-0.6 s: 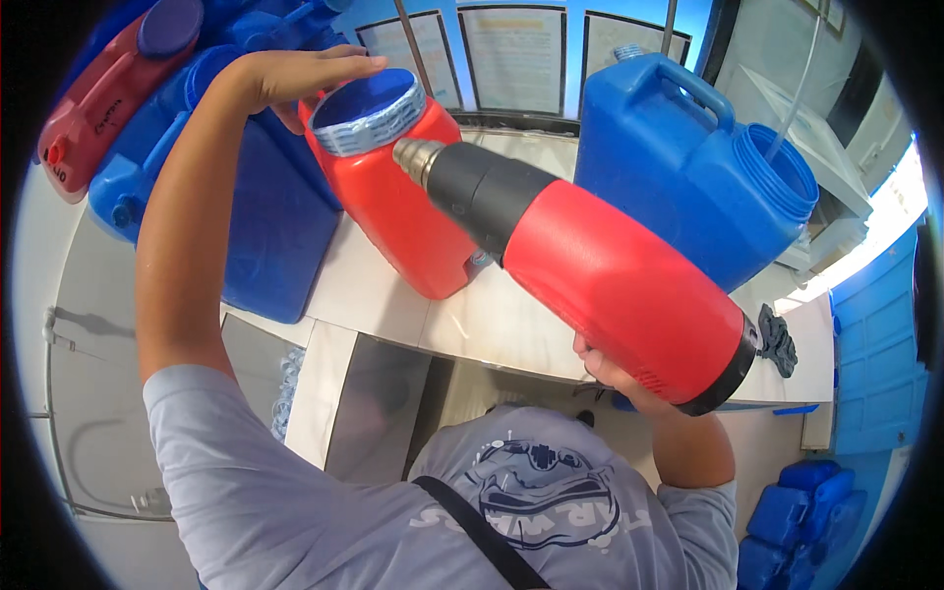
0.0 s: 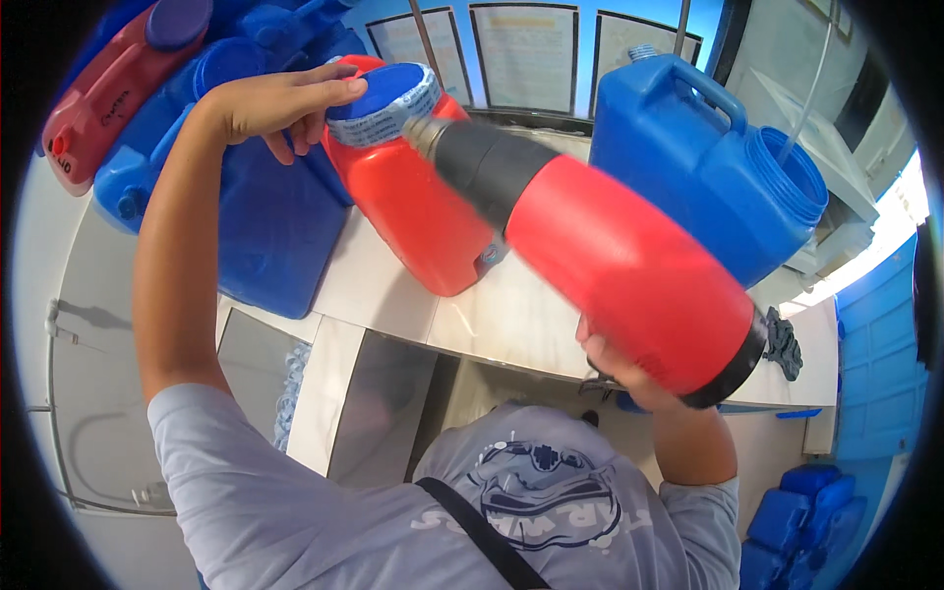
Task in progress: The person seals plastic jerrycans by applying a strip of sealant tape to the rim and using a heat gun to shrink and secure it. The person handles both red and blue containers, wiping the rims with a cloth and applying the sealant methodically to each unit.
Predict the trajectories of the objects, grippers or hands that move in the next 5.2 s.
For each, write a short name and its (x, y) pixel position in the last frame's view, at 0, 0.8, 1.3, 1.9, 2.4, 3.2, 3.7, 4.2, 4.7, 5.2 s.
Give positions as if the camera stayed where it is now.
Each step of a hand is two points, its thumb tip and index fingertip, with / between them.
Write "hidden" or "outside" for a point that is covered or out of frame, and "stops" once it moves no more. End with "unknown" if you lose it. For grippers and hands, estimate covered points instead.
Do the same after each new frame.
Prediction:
red and black heat gun: (605, 258) (599, 226) (615, 245) (640, 230) (598, 263) (585, 281) (627, 258) (648, 232) (610, 265) (860, 328)
left hand: (361, 80)/(341, 74) (418, 50)/(427, 23) (379, 66)/(376, 43) (351, 77)/(349, 63) (397, 63)/(409, 31) (386, 52)/(399, 17) (353, 76)/(356, 52) (371, 74)/(381, 48) (411, 80)/(432, 50) (446, 46)/(463, 83)
right hand: (599, 331)/(602, 325) (593, 305)/(593, 284) (616, 323)/(618, 298) (615, 317)/(616, 299) (601, 328)/(605, 309) (601, 325)/(604, 292) (619, 327)/(620, 301) (626, 323)/(634, 292) (613, 318)/(624, 293) (811, 437)/(805, 355)

